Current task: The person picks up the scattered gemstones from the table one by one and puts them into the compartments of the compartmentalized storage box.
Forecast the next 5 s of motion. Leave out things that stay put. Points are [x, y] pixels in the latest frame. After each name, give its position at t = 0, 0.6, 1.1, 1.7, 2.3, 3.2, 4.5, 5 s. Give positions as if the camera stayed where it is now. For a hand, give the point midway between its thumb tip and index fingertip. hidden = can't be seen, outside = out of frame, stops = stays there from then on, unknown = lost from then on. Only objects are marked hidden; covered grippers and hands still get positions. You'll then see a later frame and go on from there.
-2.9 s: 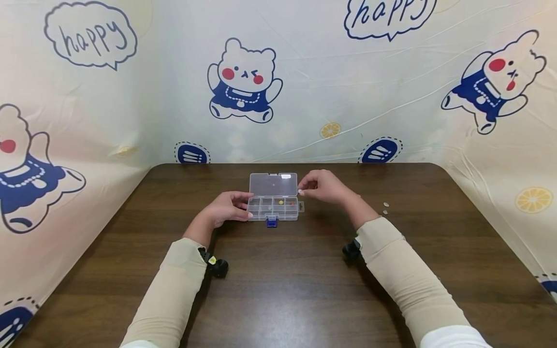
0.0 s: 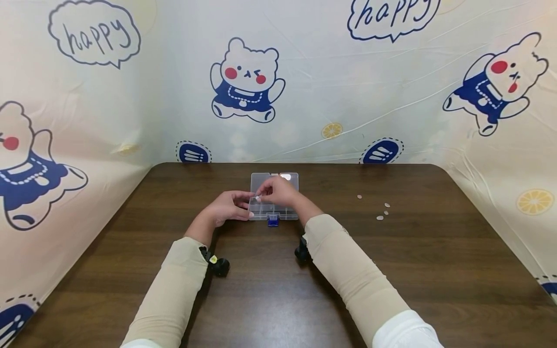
right hand: [249, 199] [248, 198] [251, 196] [253, 195] [258, 197] [275, 200] [306, 204] [317, 205]

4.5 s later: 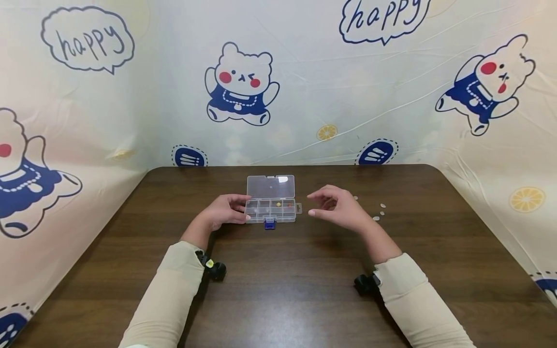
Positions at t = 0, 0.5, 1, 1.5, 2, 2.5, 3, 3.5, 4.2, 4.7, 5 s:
right hand: [301, 206] [313, 206] [328, 206] [340, 206] [351, 207] [362, 210] [370, 212] [375, 211] [379, 206] [377, 207] [374, 207]

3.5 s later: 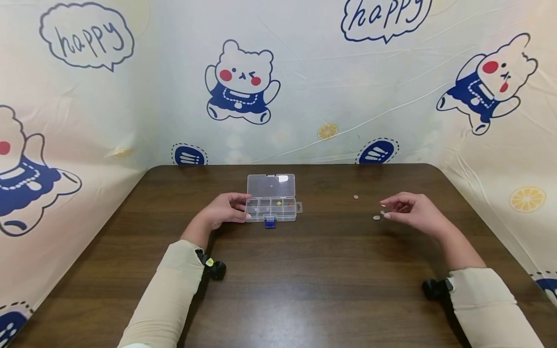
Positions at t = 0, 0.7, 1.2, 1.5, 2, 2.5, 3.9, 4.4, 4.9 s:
pale oval gemstone: [383, 205] [383, 205] [383, 205] [383, 205] [383, 205] [383, 206] [374, 203] [366, 202] [356, 202]
right hand: [376, 210] [380, 205] [377, 206] [375, 206] [376, 208] [376, 209] [366, 203] [357, 202] [347, 203]

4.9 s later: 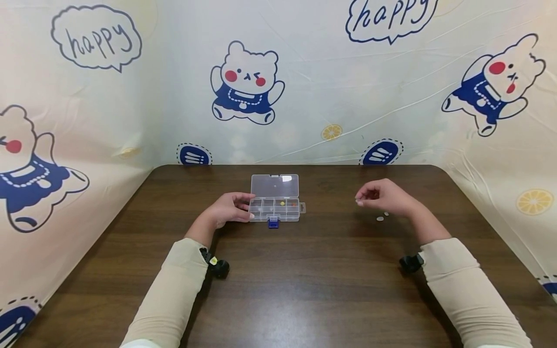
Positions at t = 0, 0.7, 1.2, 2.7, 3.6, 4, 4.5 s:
pale oval gemstone: [359, 203] [343, 201] [329, 202] [298, 202] [294, 211] stops
right hand: [350, 203] [334, 202] [320, 202] [290, 204] [285, 210] [288, 206] [301, 201]

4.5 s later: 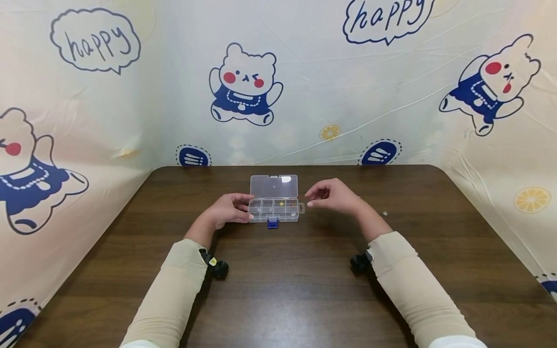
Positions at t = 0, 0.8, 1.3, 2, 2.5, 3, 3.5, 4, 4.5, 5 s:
right hand: [300, 201] [315, 203] [327, 203] [346, 202] [353, 202] [365, 204] [373, 207] [373, 208] [378, 211] [377, 214]

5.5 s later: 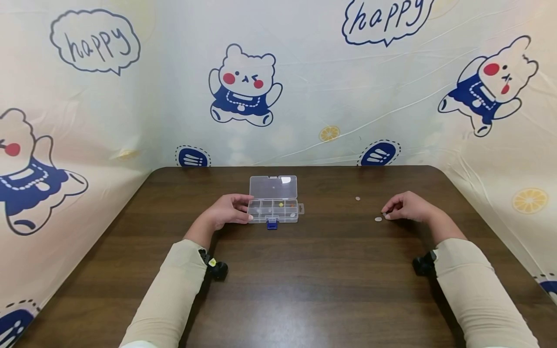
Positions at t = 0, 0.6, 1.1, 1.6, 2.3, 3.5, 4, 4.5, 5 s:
small translucent gemstone: [384, 215] [385, 213] [384, 213] [378, 210] [367, 211] [342, 207] [331, 206] [315, 203] [303, 203]
right hand: [377, 217] [377, 214] [376, 214] [369, 210] [358, 211] [333, 208] [322, 205] [306, 203] [295, 203]

